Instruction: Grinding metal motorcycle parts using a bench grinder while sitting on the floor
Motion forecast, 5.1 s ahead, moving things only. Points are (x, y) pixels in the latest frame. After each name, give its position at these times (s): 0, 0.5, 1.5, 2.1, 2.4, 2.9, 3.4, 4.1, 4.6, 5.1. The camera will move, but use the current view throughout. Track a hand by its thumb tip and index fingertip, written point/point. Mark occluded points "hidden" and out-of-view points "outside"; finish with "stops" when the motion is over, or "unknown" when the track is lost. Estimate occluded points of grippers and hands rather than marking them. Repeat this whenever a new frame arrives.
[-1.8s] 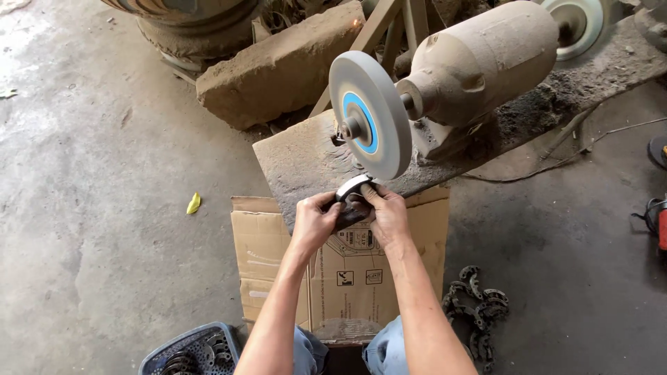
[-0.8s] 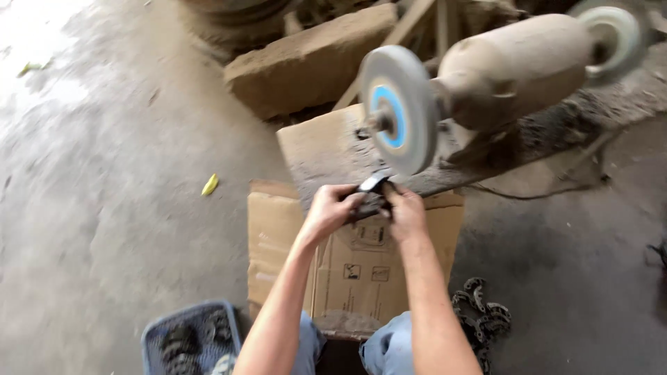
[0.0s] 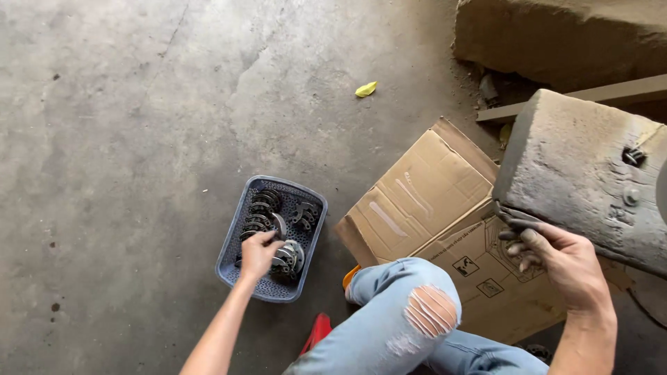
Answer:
curved metal brake shoe: (278, 226) (302, 217) hidden hidden hidden hidden hidden hidden hidden hidden
curved metal brake shoe: hidden hidden hidden hidden (549, 342) (577, 350) outside (644, 271) (627, 236) (640, 235)
left hand: (281, 245)/(274, 232) (301, 227)/(303, 223) (362, 155)/(365, 147) (464, 267)/(478, 263) unknown
right hand: (527, 234)/(515, 224) (511, 236)/(502, 220) (607, 301)/(598, 276) (554, 374)/outside (559, 338)/(554, 346) (586, 352)/(576, 346) outside (651, 264)/(654, 267) (627, 244)/(622, 239) (655, 246)/(651, 242)

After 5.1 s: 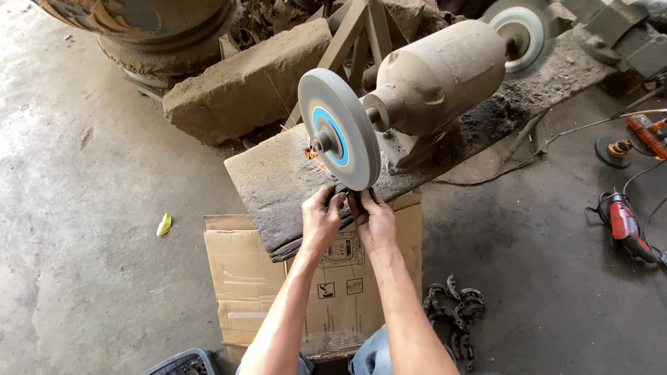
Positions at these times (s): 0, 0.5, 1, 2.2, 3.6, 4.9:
left hand: (340, 191)/(341, 188) (342, 190)/(346, 186) (351, 191)/(352, 187) (340, 193)/(342, 187) (321, 205)/(321, 192) (342, 194)/(340, 186)
right hand: (365, 188)/(365, 185) (368, 184)/(368, 179) (377, 181)/(376, 178) (367, 180)/(366, 177) (346, 192)/(345, 187) (363, 183)/(364, 181)

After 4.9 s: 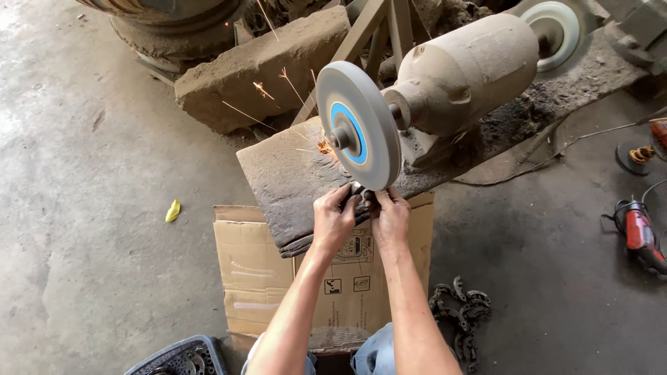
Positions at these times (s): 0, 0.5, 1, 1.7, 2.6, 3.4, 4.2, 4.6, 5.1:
curved metal brake shoe: (359, 190) (365, 190) (344, 190) (355, 191) (345, 187) stops
left hand: (355, 195)/(354, 186) (365, 195)/(360, 185) (334, 205)/(333, 192) (350, 207)/(350, 195) (336, 203)/(332, 191) (335, 207)/(336, 196) (339, 201)/(339, 187) (340, 199)/(340, 187) (334, 210)/(334, 194)
right hand: (377, 184)/(378, 182) (383, 183)/(384, 181) (356, 192)/(357, 189) (368, 186)/(369, 185) (357, 187)/(358, 185) (354, 189)/(353, 190) (361, 191)/(360, 191) (363, 188)/(364, 191) (356, 194)/(358, 193)

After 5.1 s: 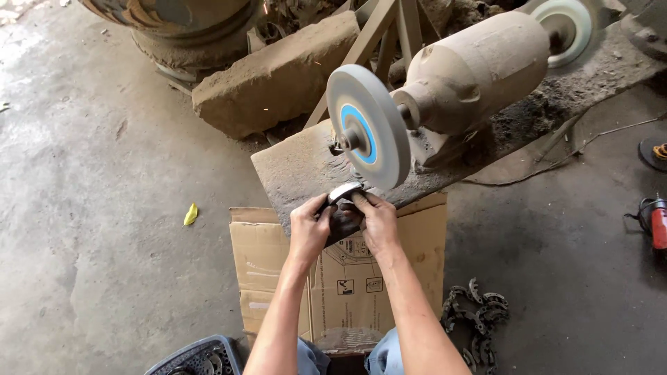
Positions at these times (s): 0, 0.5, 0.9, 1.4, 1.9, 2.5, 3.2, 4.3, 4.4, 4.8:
curved metal brake shoe: (344, 192) (344, 190) (343, 188) (341, 184) (346, 189) (348, 189) (354, 189) (368, 193) (367, 193) (357, 186)
left hand: (333, 210)/(332, 194) (339, 207)/(340, 194) (337, 205)/(337, 193) (333, 199)/(332, 188) (340, 207)/(340, 196) (341, 202)/(340, 190) (348, 200)/(350, 191) (361, 191)/(364, 185) (362, 192)/(362, 185) (347, 201)/(346, 190)
right hand: (355, 194)/(357, 194) (355, 190)/(356, 192) (353, 187)/(353, 189) (351, 186)/(351, 186) (361, 189)/(362, 190) (363, 188)/(363, 190) (375, 185)/(375, 183) (389, 178)/(390, 176) (387, 177)/(389, 176) (371, 185)/(371, 185)

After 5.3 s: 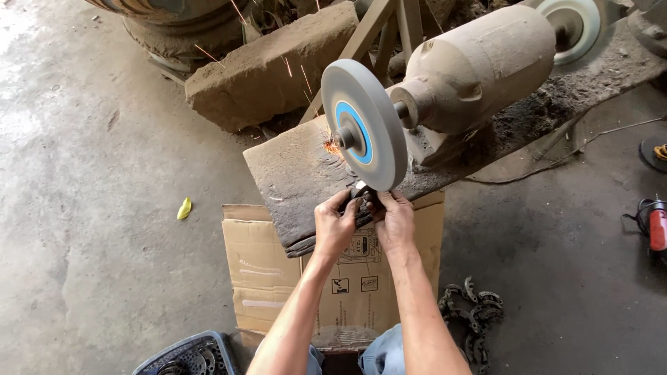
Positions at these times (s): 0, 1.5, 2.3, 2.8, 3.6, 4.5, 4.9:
curved metal brake shoe: (361, 190) (371, 193) (354, 194) (349, 194) (354, 187) (353, 195) (346, 191)
left hand: (357, 199)/(359, 192) (370, 198)/(369, 189) (348, 212)/(353, 206) (344, 204)/(347, 196) (349, 197)/(346, 189) (348, 212)/(348, 202) (339, 207)/(340, 198)
right hand: (381, 184)/(381, 182) (391, 180)/(392, 181) (368, 190)/(371, 190) (371, 193)/(371, 193) (369, 188)/(369, 189) (370, 196)/(370, 194) (360, 193)/(360, 192)

